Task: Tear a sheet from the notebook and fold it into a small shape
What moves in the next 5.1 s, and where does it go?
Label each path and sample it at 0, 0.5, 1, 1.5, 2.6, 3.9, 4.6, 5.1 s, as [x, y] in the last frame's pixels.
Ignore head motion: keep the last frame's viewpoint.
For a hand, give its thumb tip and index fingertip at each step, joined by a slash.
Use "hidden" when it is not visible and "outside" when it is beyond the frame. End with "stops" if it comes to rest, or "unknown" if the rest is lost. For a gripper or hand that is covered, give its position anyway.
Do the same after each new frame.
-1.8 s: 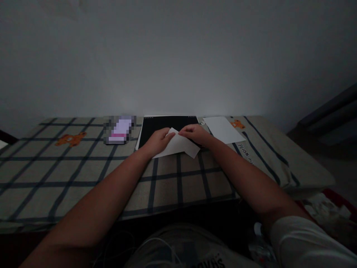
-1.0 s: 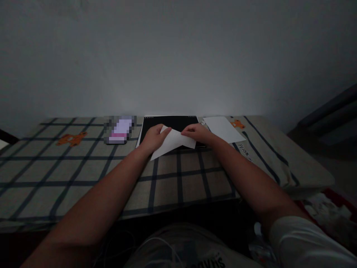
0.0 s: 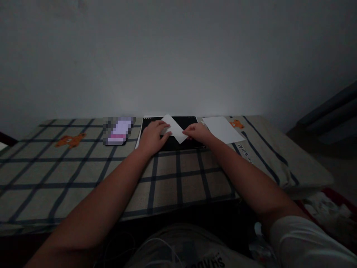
white folded paper sheet: [171, 127] [171, 136] [174, 140] stops
left hand: [170, 133]/[169, 126] [177, 146]/[175, 133] stops
right hand: [183, 133]/[184, 136] [180, 138]/[182, 140] [180, 140]/[177, 132] [182, 141]/[177, 136] [180, 139]/[176, 135] [182, 141]/[180, 138] [182, 142]/[182, 142] [181, 140]/[182, 142]

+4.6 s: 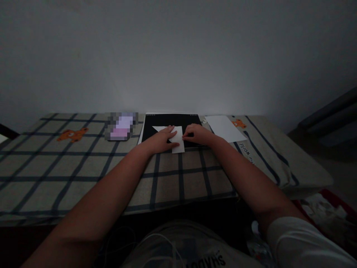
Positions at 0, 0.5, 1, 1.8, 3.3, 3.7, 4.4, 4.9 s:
right hand: [183, 139]/[183, 140] [183, 138]/[183, 140] [183, 139]/[184, 140] [182, 136]/[178, 131] [182, 139]/[179, 138] [181, 137]/[180, 138] [178, 129]/[177, 131] [178, 124]/[176, 125]

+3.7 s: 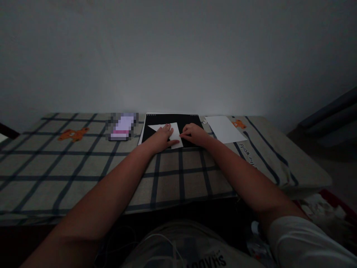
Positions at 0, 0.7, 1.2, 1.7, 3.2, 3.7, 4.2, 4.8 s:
left hand: [178, 142]/[174, 131] [178, 142]/[174, 130] [178, 142]/[174, 130] [178, 142]/[174, 130] [176, 138]/[174, 130] [170, 134]/[169, 131] [167, 132]/[167, 131] [171, 133]/[172, 127]
right hand: [181, 137]/[180, 138] [179, 129]/[178, 131] [178, 124]/[176, 125] [180, 134]/[179, 135] [180, 133]/[178, 134] [173, 145]/[174, 136] [173, 153]/[171, 139] [185, 139]/[189, 142]

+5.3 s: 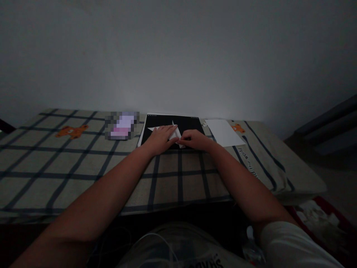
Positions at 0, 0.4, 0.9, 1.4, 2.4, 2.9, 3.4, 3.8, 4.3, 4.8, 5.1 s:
left hand: [178, 139]/[177, 126] [181, 144]/[184, 133] [181, 142]/[181, 132] [178, 142]/[179, 132] [178, 139]/[179, 130] [181, 138]/[180, 130] [181, 138]/[180, 130] [180, 138]/[180, 132] stops
right hand: [178, 142]/[182, 146] [185, 130]/[185, 134] [186, 131]/[187, 135] [186, 133]/[187, 136] [186, 133]/[187, 136] [187, 133]/[188, 136] [187, 132]/[189, 136] [186, 131]/[188, 135] [189, 133]/[189, 137] [184, 130]/[187, 137] [187, 132]/[188, 137]

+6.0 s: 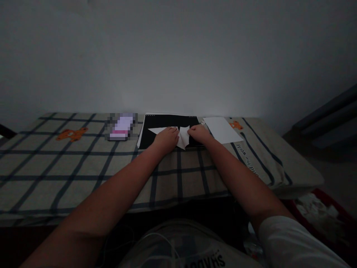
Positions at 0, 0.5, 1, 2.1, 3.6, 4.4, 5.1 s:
white paper strip: [185, 136] [184, 134] [184, 135] [182, 132] [182, 130] [183, 130] [181, 127]

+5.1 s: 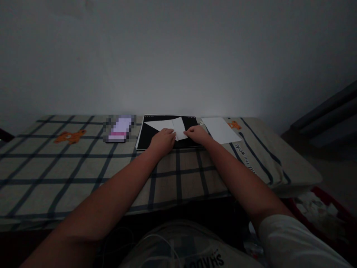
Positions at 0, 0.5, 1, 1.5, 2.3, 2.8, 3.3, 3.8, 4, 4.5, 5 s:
white folded paper sheet: [162, 125] [162, 125] [162, 125] [163, 125] [162, 125] [162, 125] [150, 123] stops
white paper strip: [180, 128] [179, 128] [181, 129] [181, 128] [186, 131] [186, 125] [174, 125] [168, 129] [168, 127] [176, 127] [176, 133]
left hand: [175, 137]/[176, 135] [176, 137]/[176, 137] [176, 137]/[175, 136] [177, 137]/[176, 136] [176, 137]/[176, 136] [176, 138]/[176, 136] [169, 123]/[168, 120] [165, 123]/[164, 121] [167, 124]/[166, 122] [176, 133]/[175, 127] [173, 132]/[176, 129]
right hand: [184, 133]/[187, 138] [184, 131]/[187, 137] [186, 133]/[187, 137] [185, 133]/[187, 137] [188, 137]/[190, 139] [192, 131]/[191, 132] [181, 132]/[181, 134] [179, 137]/[174, 128] [177, 136]/[177, 138] [180, 129]/[184, 134] [180, 128]/[180, 127]

